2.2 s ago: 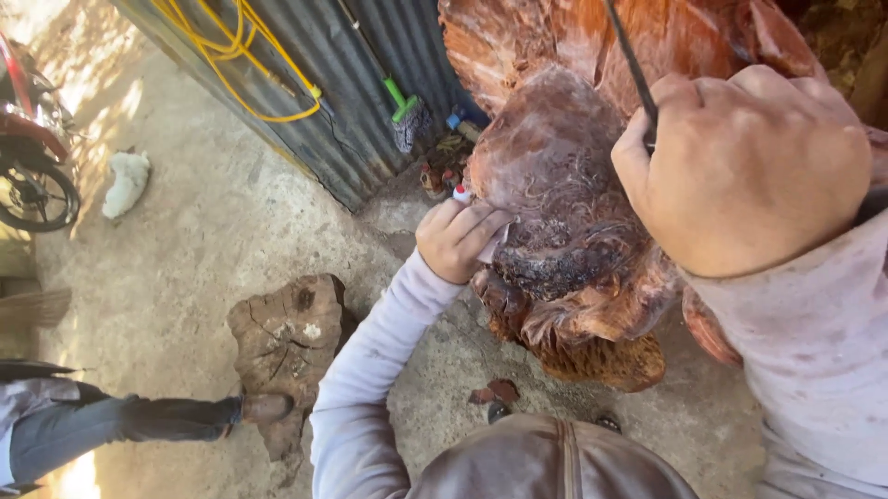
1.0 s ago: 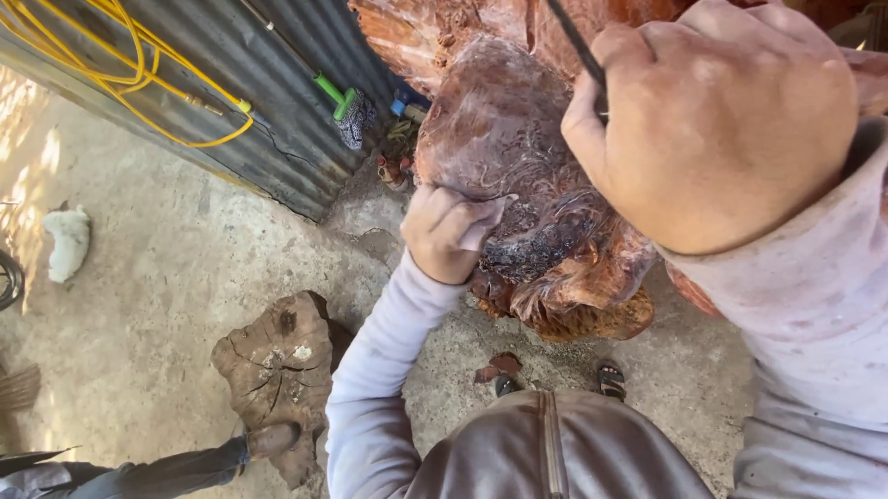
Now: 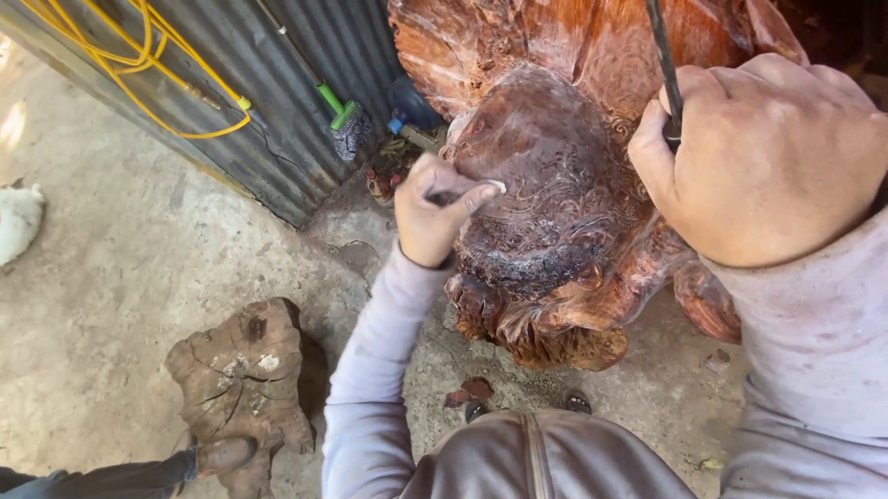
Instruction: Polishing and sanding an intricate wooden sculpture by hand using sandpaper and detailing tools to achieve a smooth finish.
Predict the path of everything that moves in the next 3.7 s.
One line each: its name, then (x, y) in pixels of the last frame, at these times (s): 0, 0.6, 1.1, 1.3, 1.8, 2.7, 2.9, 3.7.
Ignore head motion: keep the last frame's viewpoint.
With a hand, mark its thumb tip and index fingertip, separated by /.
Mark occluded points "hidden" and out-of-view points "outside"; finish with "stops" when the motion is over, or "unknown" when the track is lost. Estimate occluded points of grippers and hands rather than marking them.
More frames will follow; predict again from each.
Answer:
small folded piece of sandpaper: (479, 190) (521, 90) (539, 63) (525, 152) (553, 99) (471, 63) hidden hidden
thin dark metal carving tool: (670, 80) (647, 69) (643, 70) (642, 76) (639, 72) (640, 78) (643, 74) (644, 85)
left hand: (490, 194)/(466, 195) (553, 123)/(531, 101) (572, 93)/(550, 71) (557, 162)/(540, 153) (582, 129)/(569, 114) (498, 47)/(497, 64) (576, 115)/(573, 105) (570, 210)/(586, 168)
right hand: (665, 91)/(703, 130) (668, 92)/(691, 118) (668, 94)/(686, 114) (667, 96)/(688, 122) (663, 101)/(686, 115) (671, 100)/(686, 119) (669, 105)/(686, 115) (677, 109)/(689, 128)

